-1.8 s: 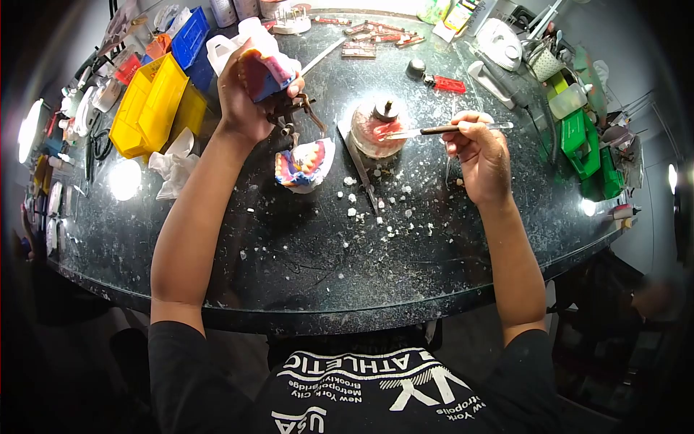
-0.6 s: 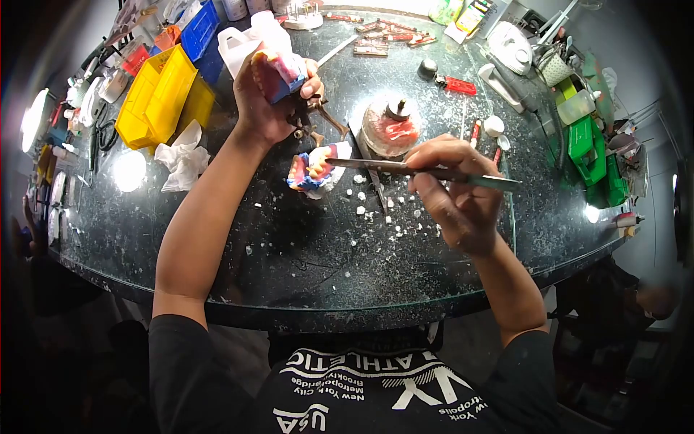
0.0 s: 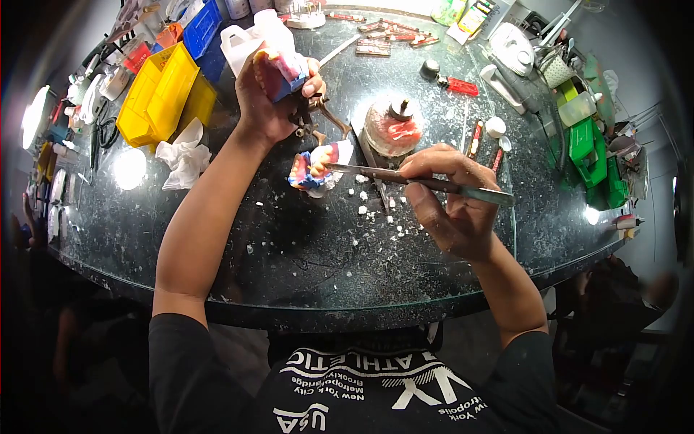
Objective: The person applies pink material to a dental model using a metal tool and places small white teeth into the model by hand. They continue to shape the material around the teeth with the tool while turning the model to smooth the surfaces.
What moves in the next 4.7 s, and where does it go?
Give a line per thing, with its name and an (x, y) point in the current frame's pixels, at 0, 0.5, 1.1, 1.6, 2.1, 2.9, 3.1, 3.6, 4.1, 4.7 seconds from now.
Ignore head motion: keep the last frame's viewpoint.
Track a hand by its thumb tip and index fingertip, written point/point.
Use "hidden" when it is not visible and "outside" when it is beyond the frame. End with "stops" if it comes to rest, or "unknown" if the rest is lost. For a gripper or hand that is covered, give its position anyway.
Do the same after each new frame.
metal wax knife with wooden handle: (421, 181) (422, 184) (411, 191) (416, 199) (414, 195) (417, 198) (417, 194) (412, 194) stops
right hand: (410, 186)/(409, 173) (407, 186)/(407, 173) (400, 197)/(402, 182) stops

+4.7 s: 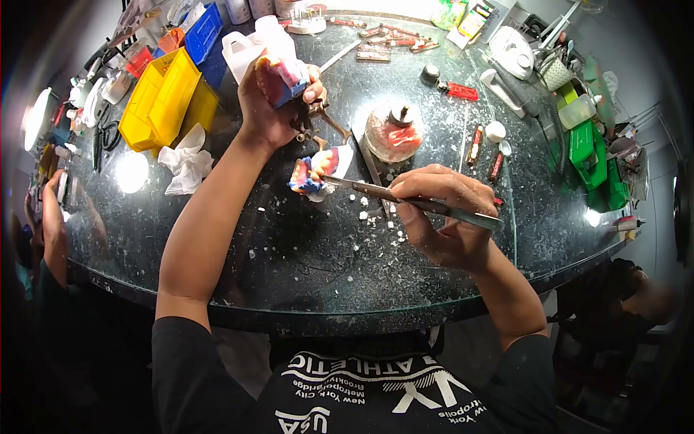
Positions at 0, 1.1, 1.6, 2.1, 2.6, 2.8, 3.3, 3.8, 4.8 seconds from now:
dental models on metal articulator: (305, 116) (305, 116) (305, 116) (305, 116) (305, 116) (304, 116) (305, 117) (304, 117) (292, 225)
metal wax knife with wooden handle: (411, 199) (415, 197) (412, 195) (412, 174) (409, 172) (409, 172) (413, 179) (435, 155) (469, 136)
left hand: (262, 49)/(312, 75) (262, 51)/(311, 77) (262, 50)/(310, 77) (263, 52)/(309, 77) (261, 51)/(309, 76) (260, 51)/(309, 77) (262, 51)/(310, 77) (259, 54)/(305, 76) (294, 309)/(267, 226)
right hand: (400, 205)/(402, 191) (404, 202)/(406, 187) (402, 200)/(404, 186) (413, 181)/(407, 168) (415, 178)/(407, 164) (416, 177)/(409, 162) (416, 185)/(411, 171) (446, 160)/(440, 147) (481, 133)/(471, 129)

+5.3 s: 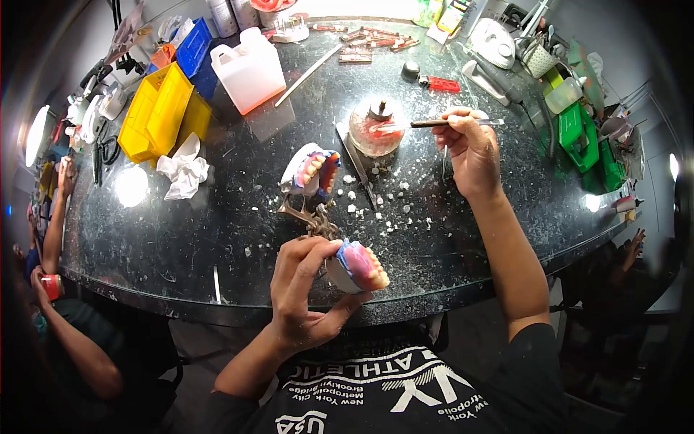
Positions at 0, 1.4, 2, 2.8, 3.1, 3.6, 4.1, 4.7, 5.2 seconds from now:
metal wax knife with wooden handle: (446, 123) (403, 154) (405, 155) (409, 155) (409, 156) (403, 164) (409, 163) (469, 111) (473, 108)
right hand: (457, 118)/(448, 116) (400, 159)/(397, 144) (404, 159)/(402, 144) (404, 156)/(404, 142) (403, 159)/(404, 143) (394, 167)/(395, 151) (404, 165)/(403, 151) (480, 115)/(475, 104) (484, 114)/(478, 101)

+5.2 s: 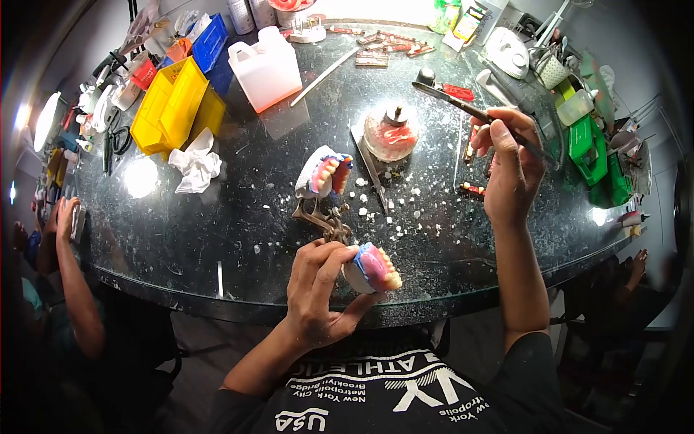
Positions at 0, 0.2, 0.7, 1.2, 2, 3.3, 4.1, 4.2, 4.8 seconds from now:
dental models on metal articulator: (335, 229) (335, 233) (340, 268) (337, 264) (352, 300) (276, 235) (273, 148) (274, 148) (264, 160)
metal wax knife with wooden handle: (488, 118) (483, 116) (363, 351) (379, 325) (508, 178) (527, 150) (456, 134) (454, 135) (452, 139)
left hand: (380, 294)/(356, 251) (380, 305)/(351, 259) (379, 341)/(361, 309) (368, 341)/(349, 313) (368, 346)/(382, 345) (270, 264)/(242, 225) (238, 67)/(273, 110) (241, 69)/(274, 111) (227, 77)/(266, 120)
right hand: (498, 125)/(493, 112) (528, 147)/(505, 129) outside/(551, 379) outside/(450, 373) (484, 201)/(509, 175) (507, 167)/(523, 137) (454, 144)/(447, 134) (453, 146)/(447, 136) (453, 149)/(447, 126)

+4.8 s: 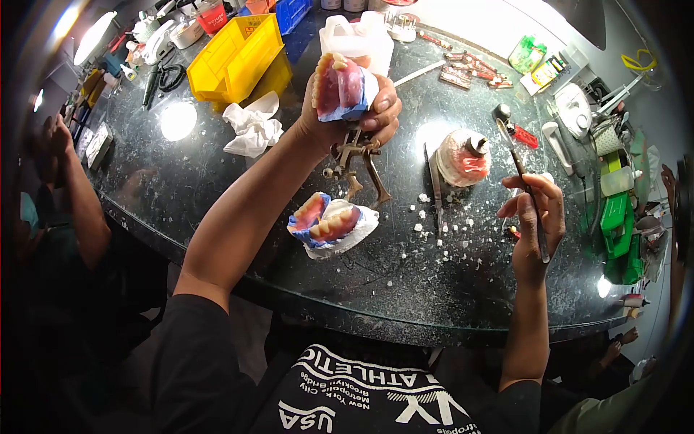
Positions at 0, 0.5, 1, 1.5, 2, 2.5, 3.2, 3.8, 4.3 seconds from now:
dental models on metal articulator: (351, 150) (378, 163) (387, 160) (379, 139) (381, 148) (380, 162) (384, 170) (358, 161) (361, 162)
metal wax knife with wooden handle: (527, 189) (529, 192) (534, 193) (531, 194) (533, 193) (527, 191) (528, 192) (488, 241) (406, 284)
left hand: (335, 48)/(367, 110) (394, 85)/(408, 123) (360, 75)/(400, 99) (360, 72)/(393, 86) (360, 92)/(388, 94) (352, 85)/(401, 122) (356, 84)/(412, 134) (336, 74)/(366, 114) (342, 80)/(374, 124)
right hand: (525, 198)/(526, 175) (525, 197)/(528, 173) (531, 197)/(532, 176) (527, 198)/(529, 176) (528, 198)/(530, 177) (524, 196)/(525, 176) (523, 197)/(525, 176) (486, 261)/(495, 234) (403, 291)/(405, 279)

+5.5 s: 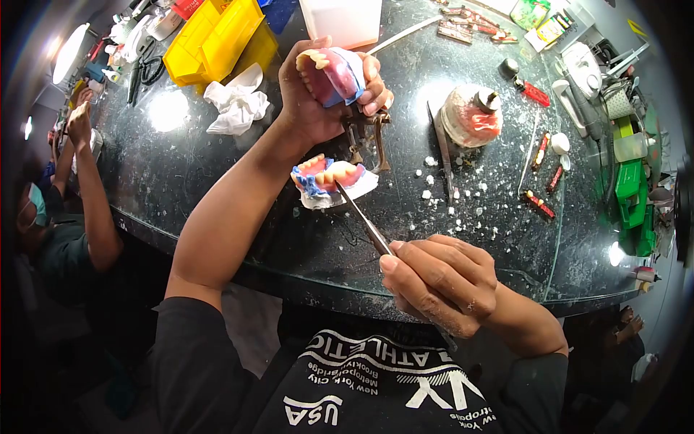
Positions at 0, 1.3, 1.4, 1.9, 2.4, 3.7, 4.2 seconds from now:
metal wax knife with wooden handle: (394, 261) (531, 202) (549, 193) (543, 190) (474, 214) (406, 257) (556, 167)
left hand: (312, 36)/(366, 79) (312, 35)/(364, 79) (314, 34)/(364, 79) (314, 35)/(365, 81) (316, 34)/(366, 79) (319, 34)/(370, 81) (306, 26)/(350, 61)
right hand: (392, 268)/(392, 256) (526, 203)/(536, 189) (542, 188)/(550, 173) (534, 181)/(540, 167) (474, 231)/(475, 213) (397, 268)/(403, 250) (558, 176)/(558, 156)

